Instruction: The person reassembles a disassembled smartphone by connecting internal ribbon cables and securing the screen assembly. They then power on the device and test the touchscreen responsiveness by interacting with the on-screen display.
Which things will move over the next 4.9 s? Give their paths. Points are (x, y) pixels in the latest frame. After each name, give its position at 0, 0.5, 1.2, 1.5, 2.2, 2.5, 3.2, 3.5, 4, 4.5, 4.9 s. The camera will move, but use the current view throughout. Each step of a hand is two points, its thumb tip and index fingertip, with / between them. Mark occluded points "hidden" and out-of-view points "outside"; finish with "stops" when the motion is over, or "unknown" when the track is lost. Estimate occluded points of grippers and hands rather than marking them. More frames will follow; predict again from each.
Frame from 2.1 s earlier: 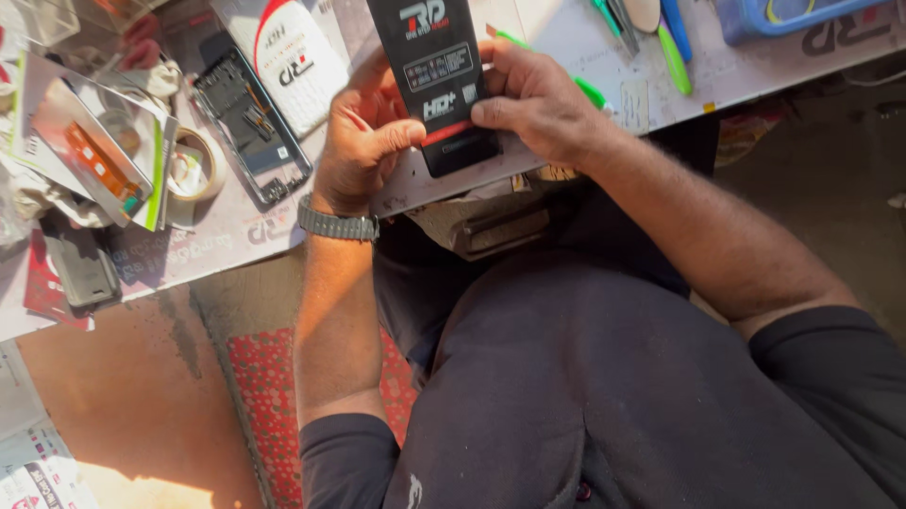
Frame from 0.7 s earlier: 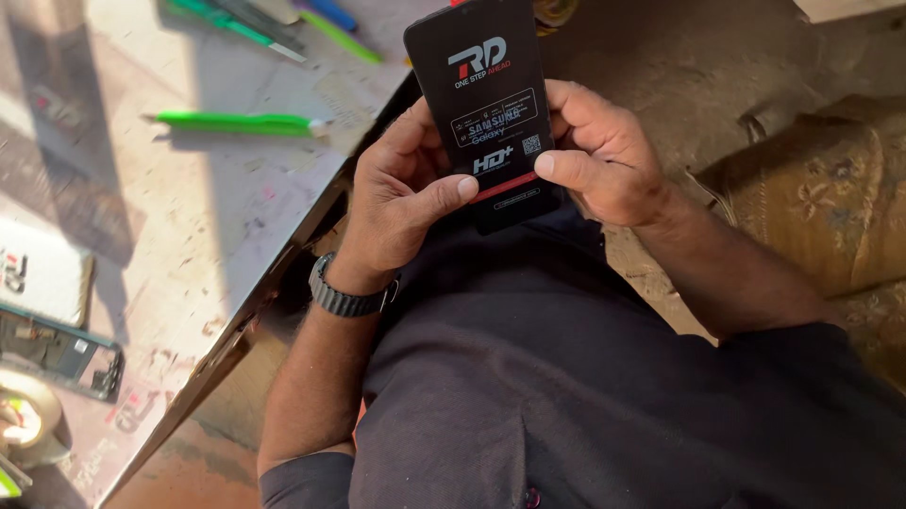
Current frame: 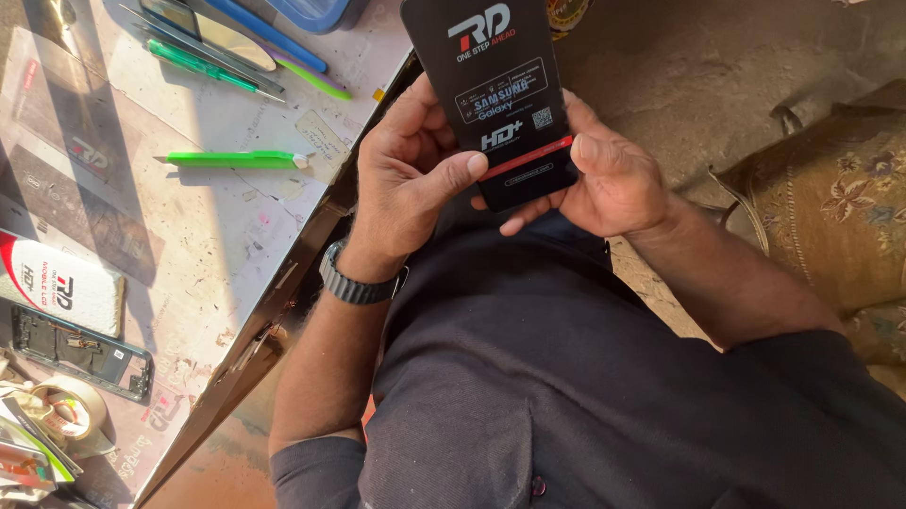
opened smartphone with black RD screen film: (490, 93) (457, 87) (413, 85) (393, 89) (354, 119) (356, 120) (334, 137) (307, 165) (265, 225) (261, 249) (251, 261)
left hand: (484, 158)/(464, 67) (452, 166)/(416, 73) (392, 159)/(364, 72) (369, 165)/(337, 74) (344, 188)/(305, 119) (346, 192)/(306, 120) (327, 199)/(289, 137) (311, 212)/(240, 167) (274, 258)/(254, 179) (214, 287)/(255, 203) (220, 306)/(251, 207)
right hand: (583, 137)/(507, 89) (570, 112)/(468, 123) (527, 104)/(422, 147) (497, 104)/(403, 147) (453, 121)/(374, 167) (452, 124)/(376, 169) (428, 127)/(361, 189) (413, 198)/(352, 201) (367, 307)/(278, 195) (391, 276)/(335, 199) (378, 289)/(329, 216)

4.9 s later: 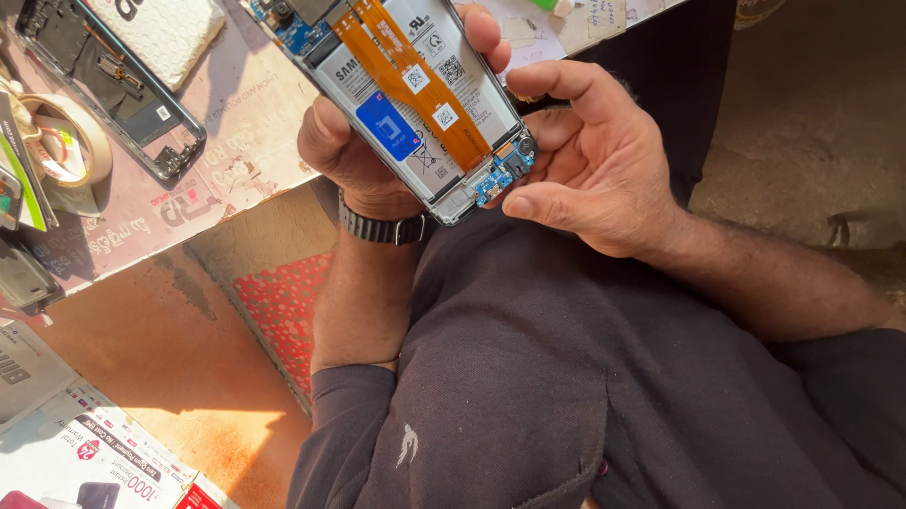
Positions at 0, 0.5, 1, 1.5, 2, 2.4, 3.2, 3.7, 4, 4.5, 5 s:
opened smartphone with black RD screen film: (399, 82) (389, 80) (395, 78) (410, 60) (418, 57) (431, 49) (526, 63) (682, 145) (717, 152) (587, 142) (531, 136)
left hand: (328, 112)/(432, 19) (332, 124)/outside (350, 139)/outside (389, 145)/outside (407, 146)/outside (417, 139)/outside (497, 79)/(472, 53) (644, 151)/(599, 151) (662, 158)/(627, 161) (589, 148)/(575, 77) (480, 108)/(480, 81)
right hand: (520, 200)/(519, 88) (521, 187)/(514, 94) (481, 237)/(537, 83) (454, 220)/(460, 64) (463, 195)/(460, 64) (471, 189)/(472, 56) (633, 174)/(523, 96) (718, 162)/(629, 140) (735, 155)/(664, 136) (693, 184)/(576, 160) (634, 188)/(533, 163)

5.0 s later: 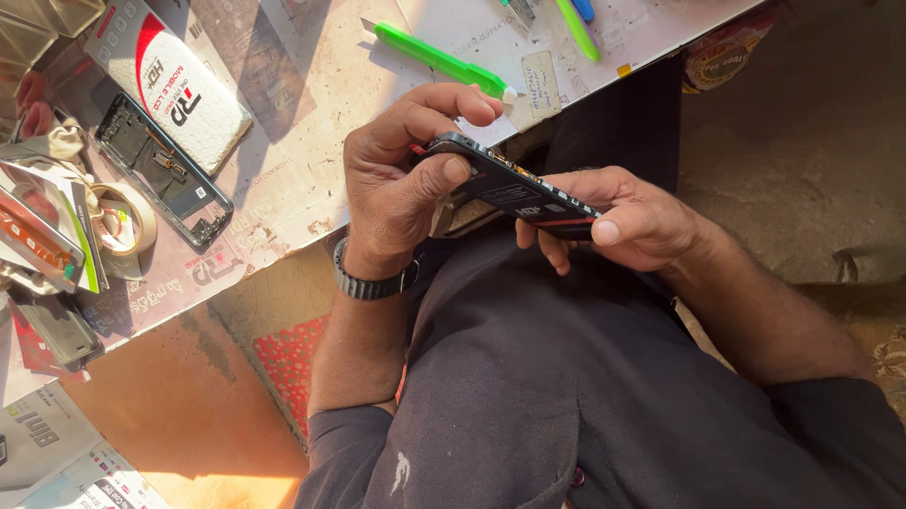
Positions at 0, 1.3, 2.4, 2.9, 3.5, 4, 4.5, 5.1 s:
opened smartphone with black RD screen film: (512, 188) (588, 66) (598, 72) (611, 69) (598, 105) (584, 101) (552, 102) (558, 113)
left hand: (464, 169)/(465, 147) (461, 122)/(444, 127) (438, 119)/(418, 129) outside outside (211, 447)/(178, 435) (131, 446)/(93, 442) (95, 442)/(49, 435)
right hand: (606, 228)/(521, 210) (679, 111)/(555, 121) (699, 131)/(561, 137) (700, 138)/(565, 178) (696, 175)/(557, 188) (686, 174)/(540, 183) (652, 165)/(522, 180) (659, 185)/(528, 189)

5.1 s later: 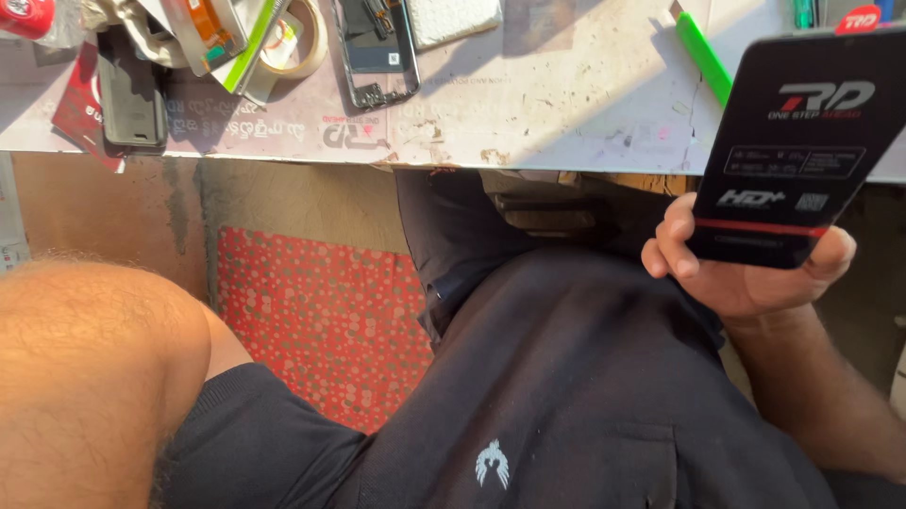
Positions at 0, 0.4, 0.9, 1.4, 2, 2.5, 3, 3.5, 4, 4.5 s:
opened smartphone with black RD screen film: (796, 153) (776, 136) (752, 134) (755, 132) (732, 140) (730, 133) (703, 93) (697, 90) (664, 94) (592, 144)
left hand: (186, 225)/(155, 188) (185, 233)/(153, 194) (356, 135)/(345, 71) (635, 142)/(657, 129) (611, 148)/(622, 137) (605, 141)/(618, 130) (603, 138)/(620, 112) (607, 139)/(629, 111) (642, 123)/(668, 130) (582, 187)/(660, 100)
right hand: (845, 251)/(719, 203) (823, 227)/(700, 188) (812, 225)/(695, 182) (804, 214)/(707, 180) (786, 215)/(692, 188) (780, 206)/(690, 182) (761, 165)/(664, 143) (755, 163)/(661, 141) (735, 161)/(651, 148) (608, 234)/(688, 109)

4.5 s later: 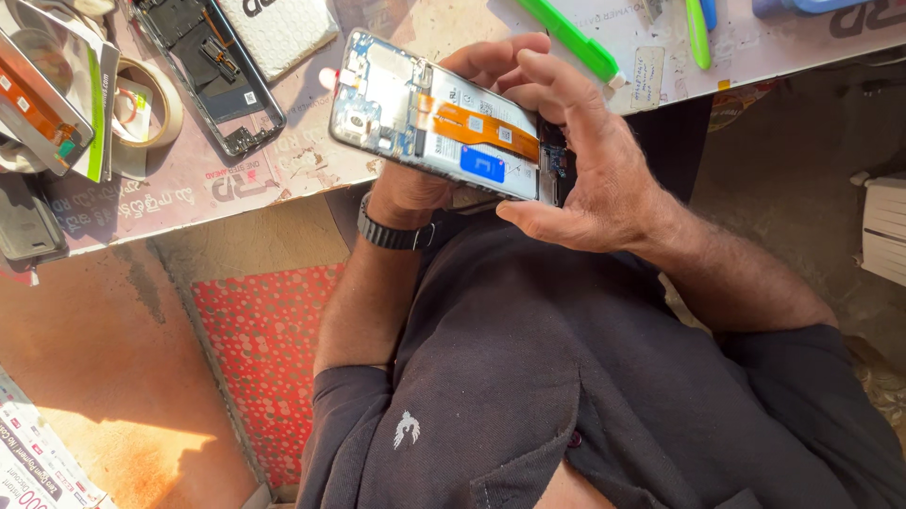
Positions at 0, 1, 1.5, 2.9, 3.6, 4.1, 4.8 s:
opened smartphone with black RD screen film: (450, 127) (461, 222) (503, 204) (525, 246) (519, 255) (512, 254) (510, 261)
left hand: (448, 178)/(497, 63) (492, 232)/(473, 199) (508, 194)/(503, 185) (513, 159)/(525, 115) (506, 164)/(506, 123) (503, 173)/(501, 135) (504, 173)/(504, 133)
right hand: (509, 206)/(530, 62) (514, 187)/(574, 145) (533, 191)/(547, 188) (540, 215)/(553, 206) (531, 226)/(547, 224) (539, 230)/(545, 232) (533, 232)/(545, 238)

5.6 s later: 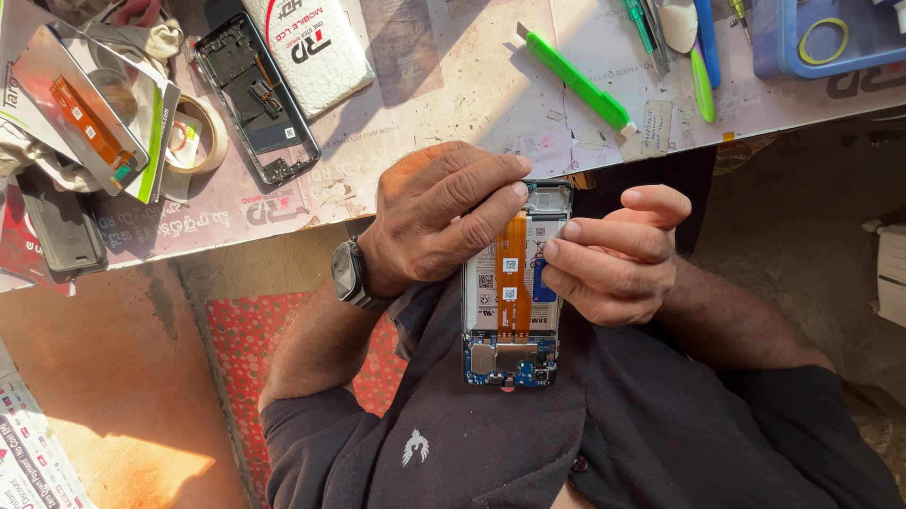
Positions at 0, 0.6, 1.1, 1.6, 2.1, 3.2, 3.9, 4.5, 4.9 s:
opened smartphone with black RD screen film: (515, 283) (512, 282) (535, 210) (515, 54) (501, 49) (497, 47) (497, 36) (507, 36) (510, 43)
left hand: (525, 217)/(519, 188) (520, 219)/(517, 184) (513, 169)/(511, 118) (512, 138)/(512, 98) (513, 158)/(519, 122) (508, 149)/(517, 116) (511, 147)/(516, 109) (517, 146)/(518, 112) (521, 153)/(525, 118)
right hand: (541, 277)/(551, 281) (537, 272)/(547, 277) (526, 190)/(547, 168) (519, 104)/(537, 82) (523, 106)/(528, 81) (618, 52)/(568, 46) (609, 39)/(614, 28) (572, 66)/(576, 55) (571, 89)/(562, 29)

